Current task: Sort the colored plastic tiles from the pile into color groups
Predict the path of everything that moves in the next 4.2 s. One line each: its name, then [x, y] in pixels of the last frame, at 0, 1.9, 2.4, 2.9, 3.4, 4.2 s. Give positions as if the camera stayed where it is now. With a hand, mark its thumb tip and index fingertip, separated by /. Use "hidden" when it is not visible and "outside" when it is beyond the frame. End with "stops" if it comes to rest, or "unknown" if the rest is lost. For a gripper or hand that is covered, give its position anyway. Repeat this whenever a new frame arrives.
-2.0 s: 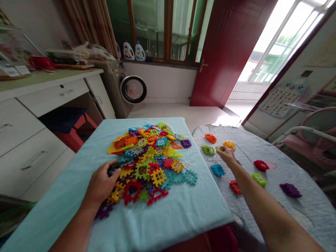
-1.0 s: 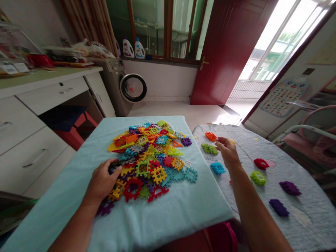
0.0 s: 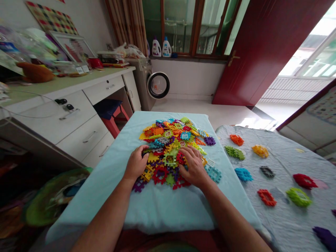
green square frame tile: [171, 160] [248, 152] [242, 155] stops
right hand: [181, 165]/[177, 151] [242, 155]/[245, 152] [241, 159]/[245, 158] [244, 150]/[247, 148] [193, 152]/[191, 149] [185, 163]/[186, 153]

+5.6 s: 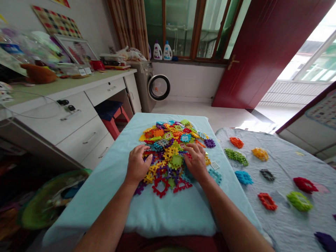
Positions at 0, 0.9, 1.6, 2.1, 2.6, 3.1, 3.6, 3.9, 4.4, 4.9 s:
green solid square tile: hidden hidden [195, 154] [197, 153] [235, 150] [241, 157] [244, 160] stops
red square tile: hidden hidden hidden hidden [193, 157] [193, 157] [193, 157] [193, 157] [191, 156] [186, 159]
left hand: [151, 154]/[150, 148] [153, 155]/[153, 151] [161, 187]/[164, 165] [181, 163]/[183, 153] [186, 167]/[185, 158] [182, 157]/[183, 151] [182, 158]/[181, 151] [176, 154]/[180, 152] [174, 153]/[171, 144] [174, 150]/[170, 141]
right hand: [184, 155]/[181, 151] [192, 151]/[190, 149] [191, 158]/[193, 147] [192, 156]/[194, 146] [233, 154]/[235, 147] [243, 161]/[243, 157] [234, 152]/[239, 146] [197, 153]/[195, 145] [188, 157]/[188, 151] [181, 162]/[180, 156]

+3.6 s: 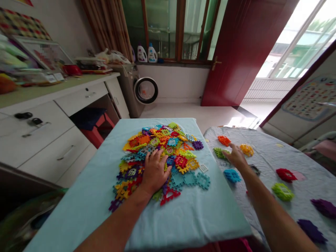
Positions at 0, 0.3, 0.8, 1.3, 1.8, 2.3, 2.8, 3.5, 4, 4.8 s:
lime solid square tile: hidden hidden hidden hidden [153, 170] [153, 170] [168, 162] [172, 159] [178, 156] [213, 164]
red square tile: [181, 161] [181, 161] [179, 161] [173, 166] hidden hidden hidden [172, 162] stops
left hand: [168, 165]/[168, 157] [162, 162]/[166, 159] [160, 161]/[157, 151] [160, 157]/[156, 148] [155, 154]/[153, 149] [159, 156]/[158, 150] [157, 157]/[157, 151] [147, 152]/[148, 148] [148, 155]/[148, 148] [159, 158]/[157, 150]
right hand: [221, 151]/[225, 144] [184, 158]/[181, 150] [176, 163]/[175, 156] [168, 169]/[166, 163] [158, 175]/[157, 161] [174, 162]/[170, 158] [174, 163]/[176, 152] [177, 163]/[177, 146] [180, 160]/[180, 147] [202, 165]/[206, 153]

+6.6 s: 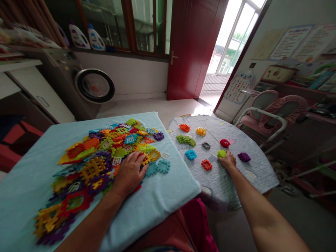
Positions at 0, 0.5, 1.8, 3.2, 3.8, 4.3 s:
lime triangle tile: [146, 148] [146, 148] [145, 149] [151, 144] [217, 156] [217, 159]
left hand: [147, 165]/[146, 156] [136, 165]/[141, 160] [117, 159]/[121, 155] [120, 163]/[120, 155] stops
right hand: [219, 157]/[225, 151] [179, 143]/[180, 135] [153, 148]/[150, 142] [156, 145]/[154, 141] [215, 154]/[216, 158] [216, 160]/[221, 158]

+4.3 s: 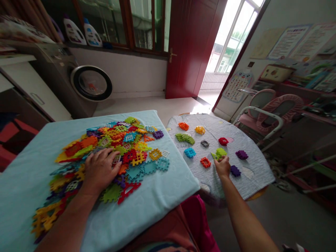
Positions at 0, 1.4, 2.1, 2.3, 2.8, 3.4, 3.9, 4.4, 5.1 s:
lime triangle tile: hidden [142, 146] [142, 146] [142, 146] [142, 146] [148, 140] [159, 135] [211, 153] [217, 156]
left hand: [119, 160]/[120, 154] [119, 161]/[119, 155] [118, 161]/[120, 154] [115, 160]/[117, 153] [114, 160]/[115, 153] [108, 159]/[107, 149] [109, 158]/[109, 150] stops
right hand: [215, 158]/[220, 156] [221, 164]/[224, 159] [225, 161]/[228, 157] [196, 149]/[196, 145] [150, 150]/[145, 149] [152, 141]/[153, 137] [159, 139]/[163, 134] [210, 154]/[213, 153] [215, 156]/[219, 157]

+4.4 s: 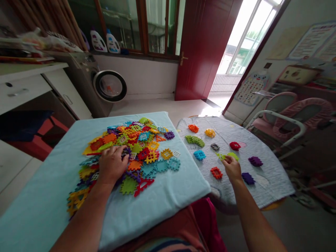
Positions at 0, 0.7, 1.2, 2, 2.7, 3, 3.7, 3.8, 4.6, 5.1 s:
red square tile: [143, 154] [143, 154] [143, 154] [143, 158] [157, 148] [159, 145] [160, 149] [158, 150] [155, 154] [152, 154]
left hand: [127, 154]/[126, 148] [128, 154]/[126, 147] [130, 157]/[128, 147] [115, 152]/[119, 146] [110, 150]/[115, 144] [119, 152]/[120, 145] [119, 152]/[118, 144] [121, 152]/[120, 144] [124, 152]/[129, 147] [134, 157]/[141, 145]
right hand: [221, 158]/[224, 157] [226, 161]/[230, 162] [206, 147]/[206, 144] [146, 159]/[143, 158] [156, 148]/[155, 148] [159, 146]/[158, 146] [158, 149]/[157, 145] [156, 150]/[157, 146] [152, 158]/[151, 153] [151, 158]/[147, 151]

